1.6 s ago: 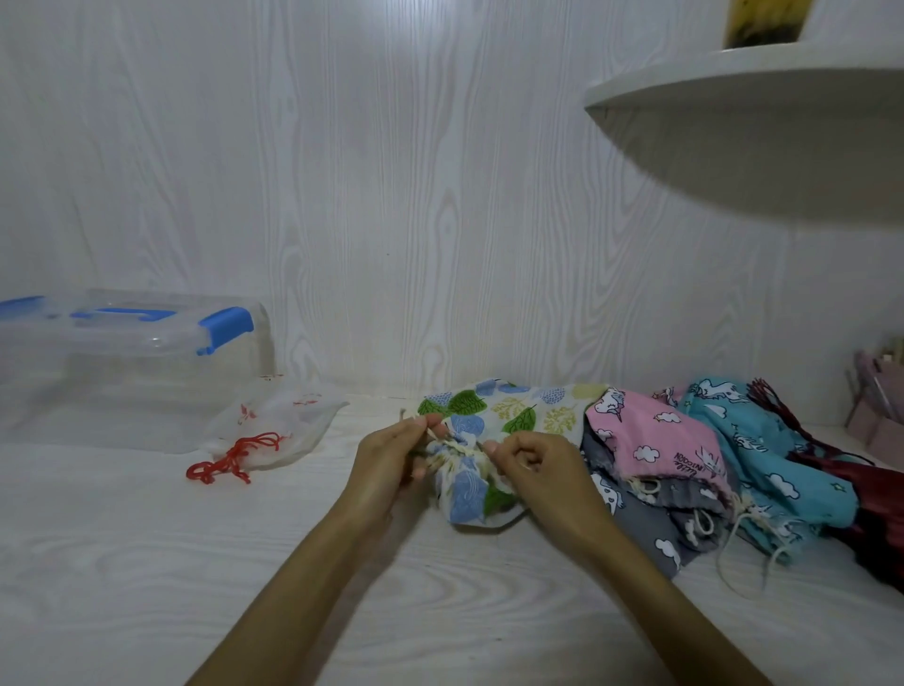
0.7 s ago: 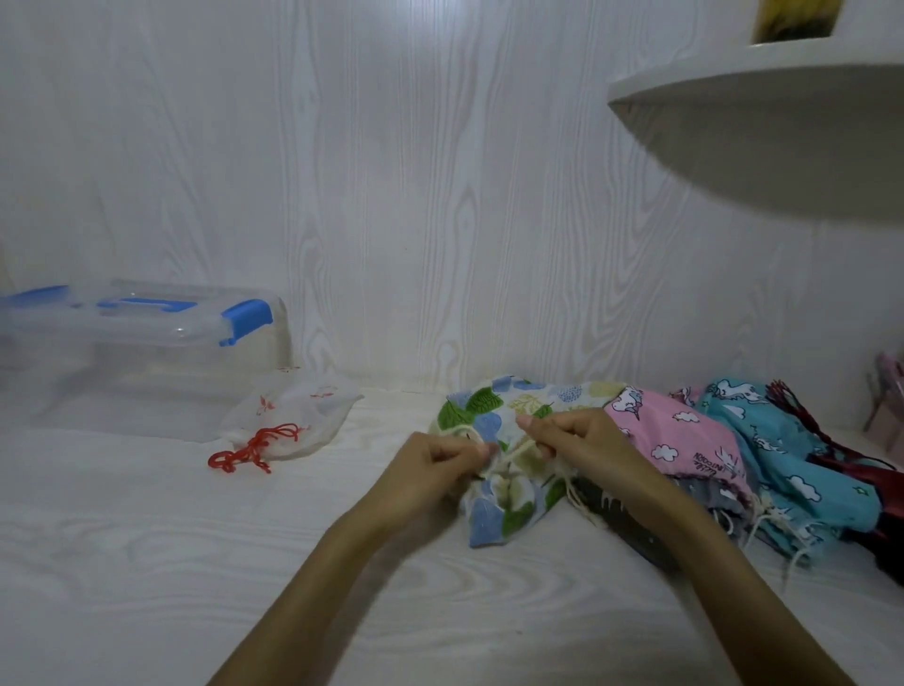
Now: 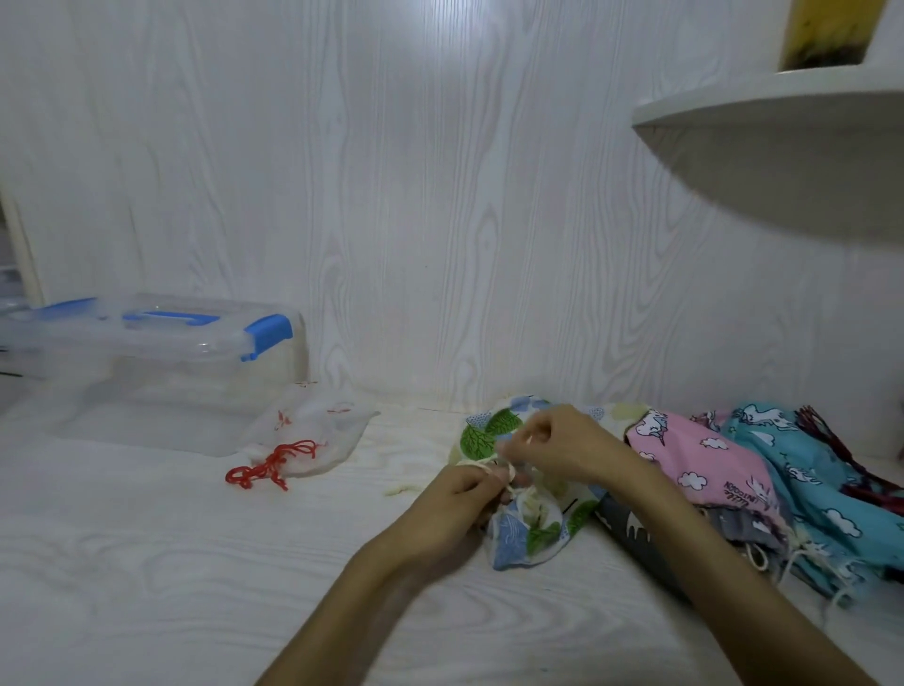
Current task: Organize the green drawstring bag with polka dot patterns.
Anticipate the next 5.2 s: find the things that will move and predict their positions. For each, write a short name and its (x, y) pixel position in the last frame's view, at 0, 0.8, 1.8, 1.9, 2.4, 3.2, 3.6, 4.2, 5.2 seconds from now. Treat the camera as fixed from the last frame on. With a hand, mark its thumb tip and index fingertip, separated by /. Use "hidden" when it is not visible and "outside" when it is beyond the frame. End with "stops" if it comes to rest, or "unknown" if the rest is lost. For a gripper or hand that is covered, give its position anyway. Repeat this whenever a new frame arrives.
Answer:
green and blue leaf-print drawstring bag: (534, 478) (534, 472) (553, 465) (553, 462) (552, 460) (549, 460) (543, 459) (542, 460) (549, 464)
left hand: (506, 467)/(522, 505) (508, 462)/(515, 503) (500, 491)/(510, 481) (502, 491)/(510, 477) (516, 466)/(507, 466) (520, 502)/(510, 494) (516, 484)/(505, 486) (506, 467)/(488, 476) (510, 470)/(489, 486)
right hand: (494, 441)/(511, 459) (554, 443)/(548, 417) (505, 492)/(502, 484) (507, 486)/(504, 487) (512, 473)/(507, 485) (509, 493)/(501, 491) (534, 471)/(533, 483) (528, 478)/(518, 476) (567, 433)/(609, 505)

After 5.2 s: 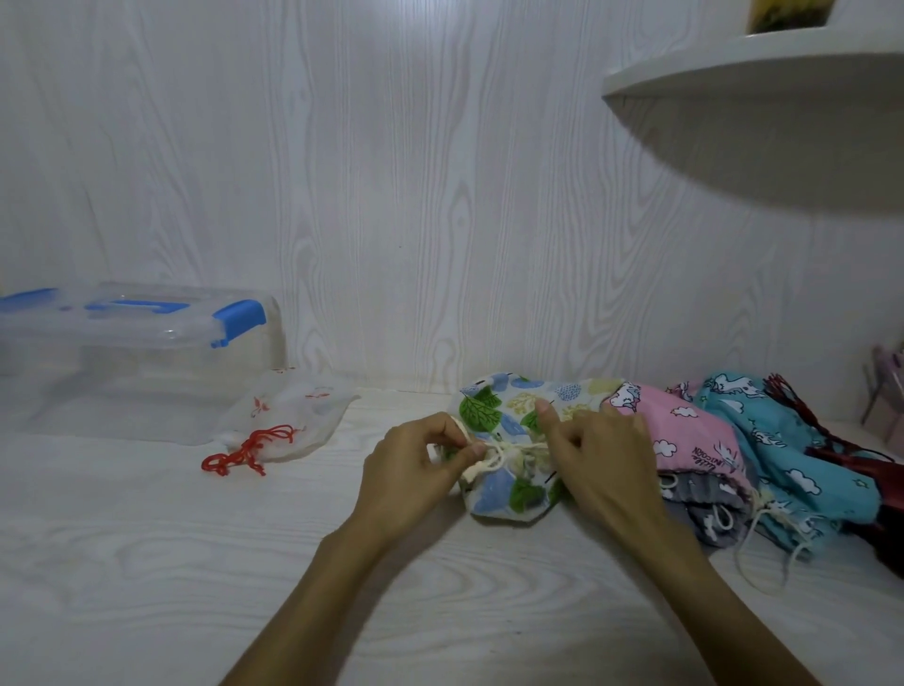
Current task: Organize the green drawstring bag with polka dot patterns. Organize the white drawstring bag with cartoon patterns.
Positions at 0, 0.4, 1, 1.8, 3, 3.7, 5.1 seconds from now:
green and blue leaf-print drawstring bag: (520, 436) (449, 406) (470, 403) (319, 402) (327, 398) stops
white cartoon-print drawstring bag: hidden hidden (490, 429) (490, 429) (466, 455) (485, 451) (465, 458)
left hand: (485, 445)/(464, 461) (330, 380)/(325, 390) (435, 405)/(428, 415) (346, 423)/(357, 383) (419, 475)/(416, 477) (411, 453)/(399, 471) (421, 453)/(406, 453)
right hand: (539, 406)/(580, 474) (518, 456)/(512, 380) (525, 392)/(532, 387) (399, 446)/(367, 419) (489, 479)/(503, 461) (543, 444)/(554, 446) (483, 469)/(486, 477)

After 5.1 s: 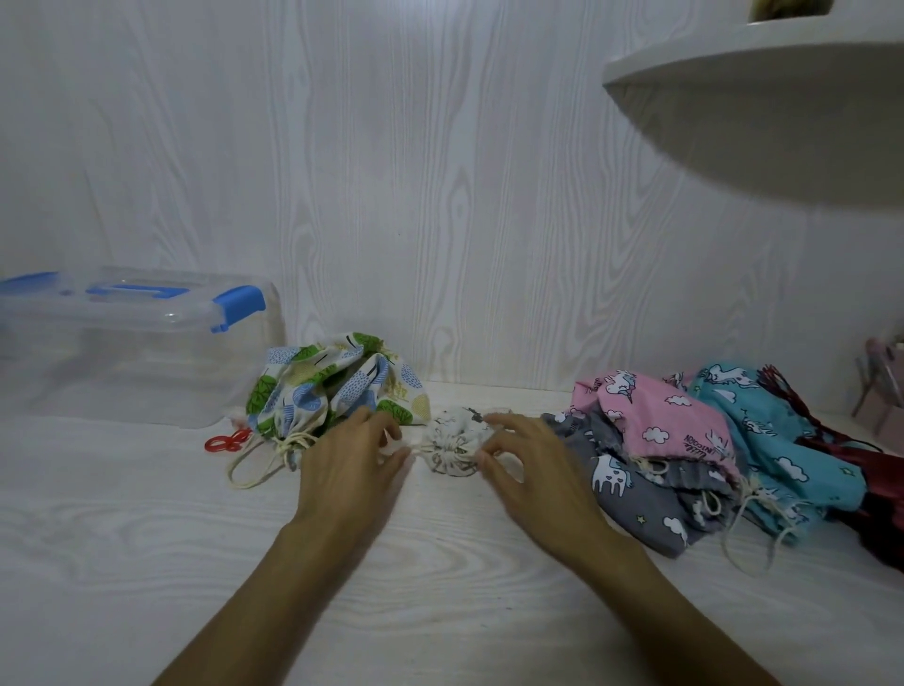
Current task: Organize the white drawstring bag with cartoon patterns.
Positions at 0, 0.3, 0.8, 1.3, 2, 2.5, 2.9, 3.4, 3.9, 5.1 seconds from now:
white cartoon-print drawstring bag: (459, 440) (460, 439) (468, 446) (474, 474) (493, 490) (491, 422) (466, 419) (456, 408) (468, 423) (485, 409)
left hand: (418, 438)/(403, 438) (414, 453)/(416, 484) (414, 417)/(427, 417) (460, 454)/(478, 456) (488, 462)/(479, 503) (466, 354)/(473, 381) (461, 333)/(473, 346) (469, 342)/(471, 332) (468, 323)/(462, 316) (470, 339)/(462, 345)
right hand: (478, 454)/(481, 462) (477, 455)/(468, 431) (466, 467)/(475, 485) (483, 422)/(503, 464) (490, 473)/(471, 466) (485, 347)/(481, 353) (487, 301)/(472, 302) (464, 333)/(451, 335) (475, 329)/(462, 345) (512, 330)/(500, 302)

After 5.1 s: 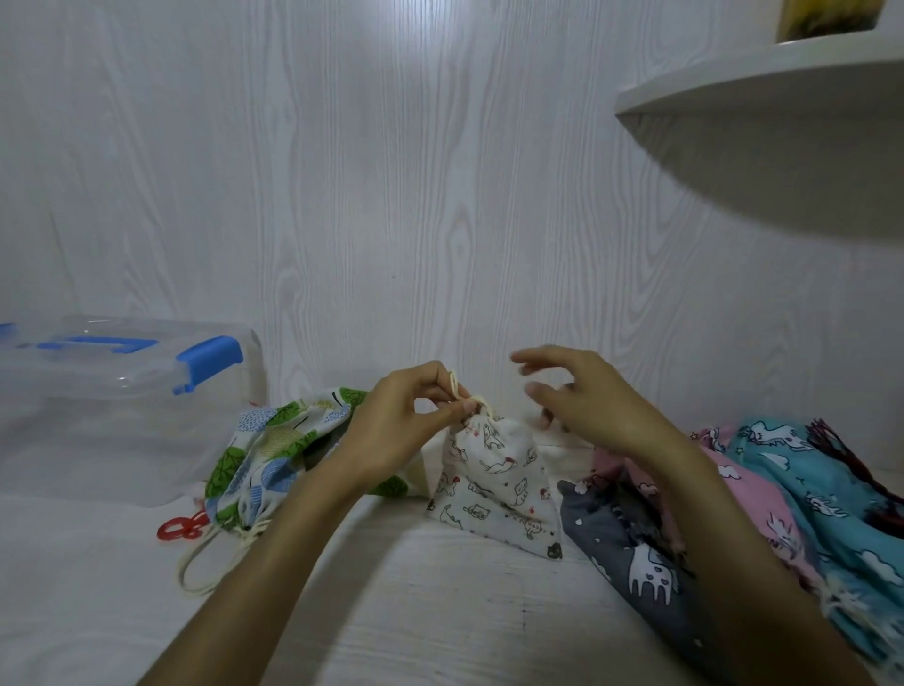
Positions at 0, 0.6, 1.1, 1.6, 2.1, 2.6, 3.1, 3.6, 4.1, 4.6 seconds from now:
white cartoon-print drawstring bag: (494, 488) (480, 485) (470, 484) (447, 437) (454, 446) (503, 494) (508, 484) (498, 472) (491, 475) (490, 469)
left hand: (474, 402)/(465, 408) (452, 403)/(457, 399) (447, 381)/(454, 384) (439, 426)/(436, 441) (431, 383)/(451, 386) (503, 449)/(522, 456) (500, 422)/(504, 466) (480, 412)/(490, 429) (480, 416)/(479, 415) (483, 417)/(483, 409)
right hand: (524, 389)/(508, 355) (488, 391)/(489, 402) (496, 360)/(488, 368) (494, 430)/(497, 440) (483, 432)/(484, 445) (505, 382)/(530, 420) (509, 422)/(482, 399) (509, 382)/(523, 413) (499, 405)/(505, 424) (481, 403)/(482, 411)

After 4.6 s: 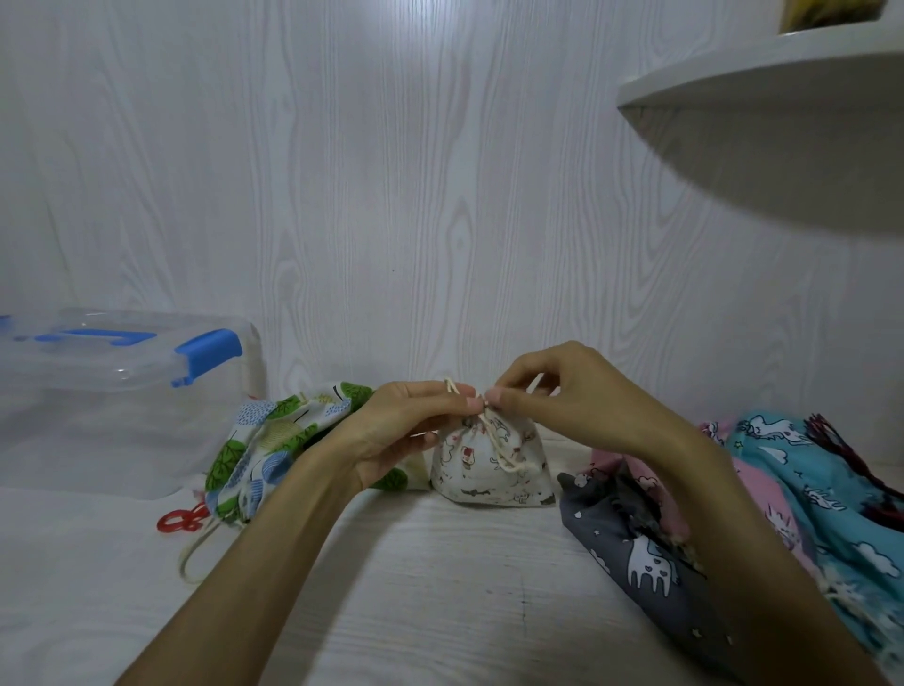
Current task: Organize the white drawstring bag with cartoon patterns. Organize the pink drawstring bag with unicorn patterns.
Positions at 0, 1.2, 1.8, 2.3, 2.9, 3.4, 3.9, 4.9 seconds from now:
white cartoon-print drawstring bag: (492, 461) (496, 477) (502, 488) (483, 487) (448, 479) (416, 482) (403, 450) (403, 450)
pink unicorn drawstring bag: (706, 491) (706, 491) (706, 491) (706, 491) (706, 491) (706, 491) (738, 497) (604, 449)
gray unicorn drawstring bag: (657, 566) (657, 566) (657, 566) (657, 566) (657, 566) (657, 566) (657, 566) (573, 498)
left hand: (484, 410)/(484, 402) (484, 394)/(479, 380) (475, 401)/(482, 389) (461, 398)/(459, 397) (423, 410)/(428, 403) (392, 462)/(400, 460) (542, 426)/(545, 412) (536, 416)/(527, 428)
right hand: (482, 396)/(483, 403) (490, 392)/(475, 394) (492, 393)/(486, 400) (509, 403)/(511, 411) (460, 468)/(451, 446) (446, 495)/(408, 465) (654, 450)/(641, 412) (581, 410)/(577, 412)

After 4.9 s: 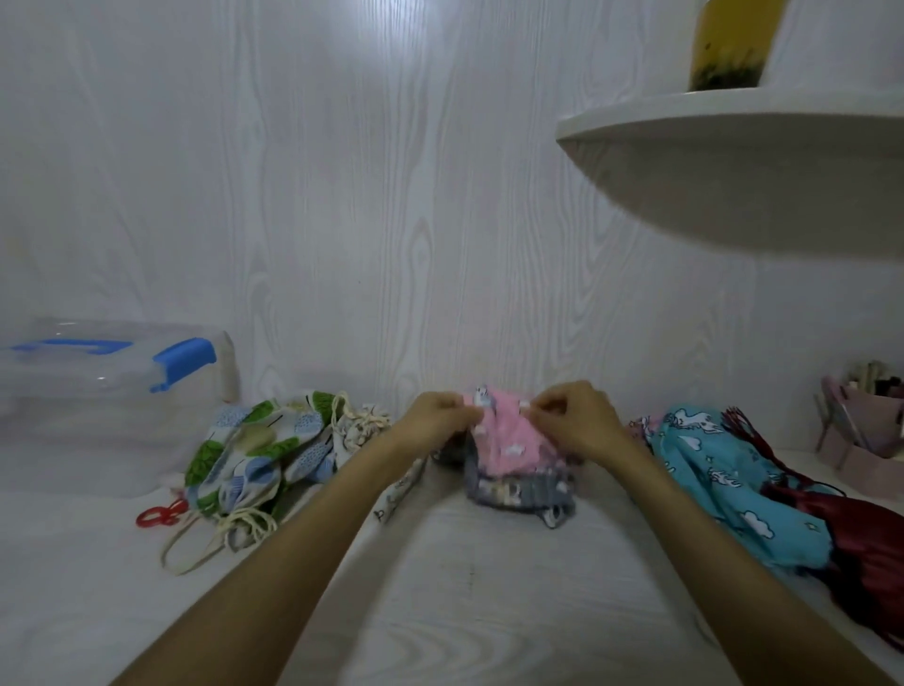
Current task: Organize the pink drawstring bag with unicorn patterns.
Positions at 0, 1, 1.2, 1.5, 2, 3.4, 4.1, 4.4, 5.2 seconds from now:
pink unicorn drawstring bag: (508, 433) (499, 463) (504, 470) (503, 471) (501, 477) (495, 474) (493, 475) (492, 462) (495, 417)
gray unicorn drawstring bag: (511, 481) (504, 529) stops
left hand: (484, 412)/(475, 422) (452, 458)/(462, 473) (474, 500)/(476, 484) (473, 489)/(481, 499) (463, 480)/(472, 499) (462, 488)/(462, 506) (466, 490)/(463, 553) (455, 466)/(464, 483) (467, 365)/(480, 383)
right hand: (525, 406)/(523, 408) (566, 482)/(557, 472) (543, 502)/(547, 457) (563, 463)/(565, 436) (543, 539)/(534, 487) (538, 499)/(535, 517) (520, 516)/(515, 520) (508, 503)/(504, 511) (511, 416)/(505, 422)

